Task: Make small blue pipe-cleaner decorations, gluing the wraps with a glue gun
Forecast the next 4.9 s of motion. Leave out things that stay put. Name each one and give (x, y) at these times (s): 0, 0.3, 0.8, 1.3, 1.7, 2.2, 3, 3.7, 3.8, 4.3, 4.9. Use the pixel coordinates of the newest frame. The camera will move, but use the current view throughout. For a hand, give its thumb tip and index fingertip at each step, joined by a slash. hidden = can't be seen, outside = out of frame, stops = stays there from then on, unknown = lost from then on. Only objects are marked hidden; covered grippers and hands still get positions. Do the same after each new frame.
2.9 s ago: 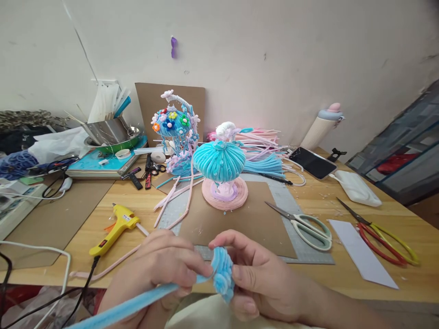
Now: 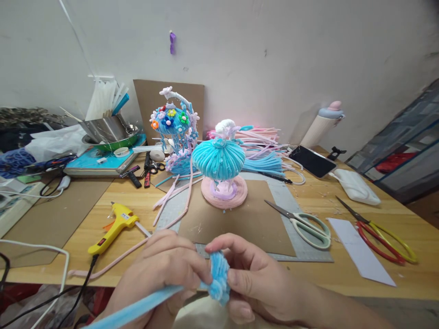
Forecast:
coiled light-blue pipe-cleaner decoration with a long tail: (219, 278) (219, 279) (218, 274) (225, 267) (244, 239) (233, 230) (225, 238) (216, 249) (215, 248) (207, 238) (209, 240)
left hand: (205, 291)/(205, 290) (200, 298)/(205, 297) (202, 285)/(208, 273) (205, 266)/(217, 265) (220, 246)/(233, 239) (234, 244)/(220, 210) (218, 243)/(225, 226) (209, 255)/(219, 236) (209, 253)/(218, 236) (199, 243)/(211, 226) (205, 243)/(211, 230)
right hand: (229, 278)/(210, 251) (229, 280)/(211, 255) (227, 271)/(209, 245) (229, 263)/(203, 236) (249, 232)/(225, 218) (242, 225)/(223, 208) (226, 225)/(213, 232) (230, 218)/(226, 214) (232, 216)/(229, 211) (229, 224)/(217, 218) (227, 230)/(224, 233)

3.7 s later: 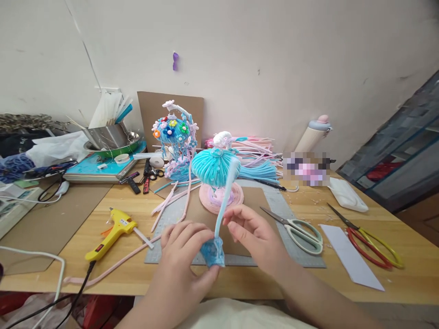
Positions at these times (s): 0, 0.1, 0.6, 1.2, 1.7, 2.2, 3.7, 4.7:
coiled light-blue pipe-cleaner decoration with a long tail: (213, 253) (212, 253) (205, 243) (207, 245) (207, 243) (205, 243) (208, 248) (215, 237)
left hand: (207, 259)/(217, 241) (207, 258)/(216, 240) (197, 249)/(209, 232) (203, 248)/(209, 235) (206, 246)/(209, 234) (205, 244)/(207, 233) (206, 273)/(205, 221) (200, 243)/(200, 238)
right hand: (227, 222)/(223, 220) (228, 221)/(226, 217) (226, 229)/(215, 223) (224, 235)/(222, 239) (221, 239)/(217, 243) (221, 242)/(210, 241) (213, 255)/(209, 234) (219, 247)/(218, 232)

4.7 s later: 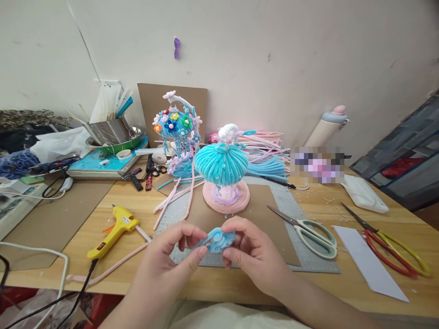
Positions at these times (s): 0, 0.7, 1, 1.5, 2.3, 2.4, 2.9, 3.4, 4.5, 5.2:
coiled light-blue pipe-cleaner decoration with a long tail: (219, 240) (221, 243) (220, 248) (220, 253) (221, 250) (221, 251) (220, 254) (219, 256) (221, 248) (223, 245)
left hand: (203, 247)/(203, 241) (202, 249)/(210, 244) (199, 250)/(214, 249) (195, 256)/(214, 256) (187, 255)/(205, 249) (185, 256)/(206, 252) (188, 260)/(211, 264) (191, 261)/(212, 266) (199, 262)/(205, 258) (204, 258)/(216, 255)
right hand: (224, 251)/(223, 235) (225, 253)/(223, 237) (226, 258)/(224, 241) (226, 262)/(223, 246) (229, 255)/(224, 239) (229, 255)/(224, 239) (227, 259)/(222, 243) (226, 261)/(221, 245) (228, 254)/(226, 238) (229, 252)/(228, 237)

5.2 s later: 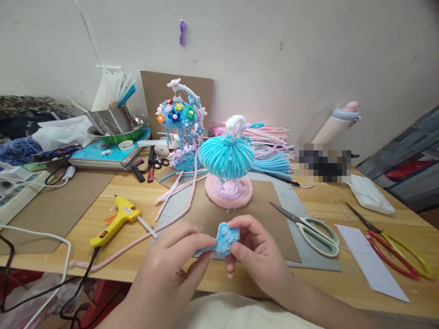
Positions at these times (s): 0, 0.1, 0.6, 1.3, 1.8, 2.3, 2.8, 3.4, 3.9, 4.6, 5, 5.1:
coiled light-blue pipe-cleaner decoration with a long tail: (226, 239) (226, 238) (221, 254) (223, 249) (224, 251) (225, 250) (224, 251) (217, 239) (212, 256) (215, 279) (218, 285) (220, 286)
left hand: (206, 250)/(218, 248) (206, 251)/(219, 249) (202, 253)/(210, 259) (216, 254)/(217, 246) (218, 255)/(219, 249) (220, 252)/(219, 250) (201, 268)/(203, 216) (204, 258)/(200, 249) (202, 232)/(197, 239) (202, 238)/(197, 251) (207, 258)/(211, 263) (209, 269)/(215, 269)
right hand: (232, 245)/(231, 231) (232, 246)/(231, 231) (229, 263)/(224, 241) (229, 259)/(229, 216) (230, 260)/(230, 219) (229, 259)/(232, 220) (228, 260)/(238, 226) (234, 251)/(213, 255) (231, 260)/(213, 249) (231, 283)/(214, 263) (232, 289)/(219, 264) (231, 289)/(220, 261)

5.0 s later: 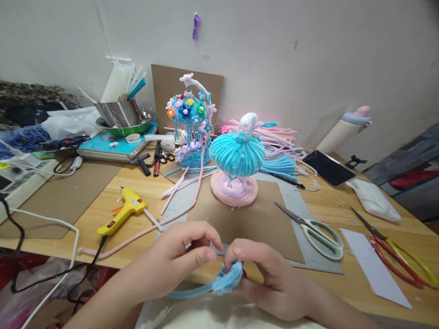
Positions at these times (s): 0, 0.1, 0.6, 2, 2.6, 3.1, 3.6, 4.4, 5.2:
coiled light-blue pipe-cleaner decoration with a long tail: (228, 278) (230, 278) (228, 278) (229, 270) (234, 271) (231, 273) (233, 272) (233, 264) (268, 261)
left hand: (217, 251)/(220, 256) (219, 262)/(224, 262) (210, 246)/(207, 257) (196, 214)/(191, 220) (200, 253)/(201, 268) (208, 252)/(205, 260) (205, 268)/(214, 287) (203, 289)/(216, 305) (167, 194)/(168, 196)
right hand: (240, 283)/(231, 257) (240, 283)/(233, 254) (241, 283)/(233, 252) (246, 276)/(243, 235) (249, 274)/(237, 253) (250, 278)/(236, 250) (253, 279)/(250, 242) (248, 273)/(246, 240) (280, 267)/(310, 237)

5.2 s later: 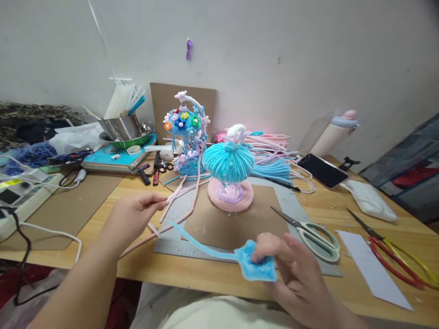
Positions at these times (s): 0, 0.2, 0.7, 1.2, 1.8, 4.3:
coiled light-blue pipe-cleaner decoration with a long tail: (256, 261) (288, 262) (291, 267) (280, 267) (276, 254) (201, 239)
left hand: (165, 202)/(166, 204) (160, 194)/(149, 200) (149, 181)/(140, 183) (148, 178)/(152, 180) (153, 178)/(153, 172) (206, 245)/(202, 243)
right hand: (270, 268)/(289, 236) (299, 270)/(328, 236) (301, 279)/(325, 247) (292, 280)/(306, 247) (287, 266)/(304, 234) (261, 227)/(260, 233)

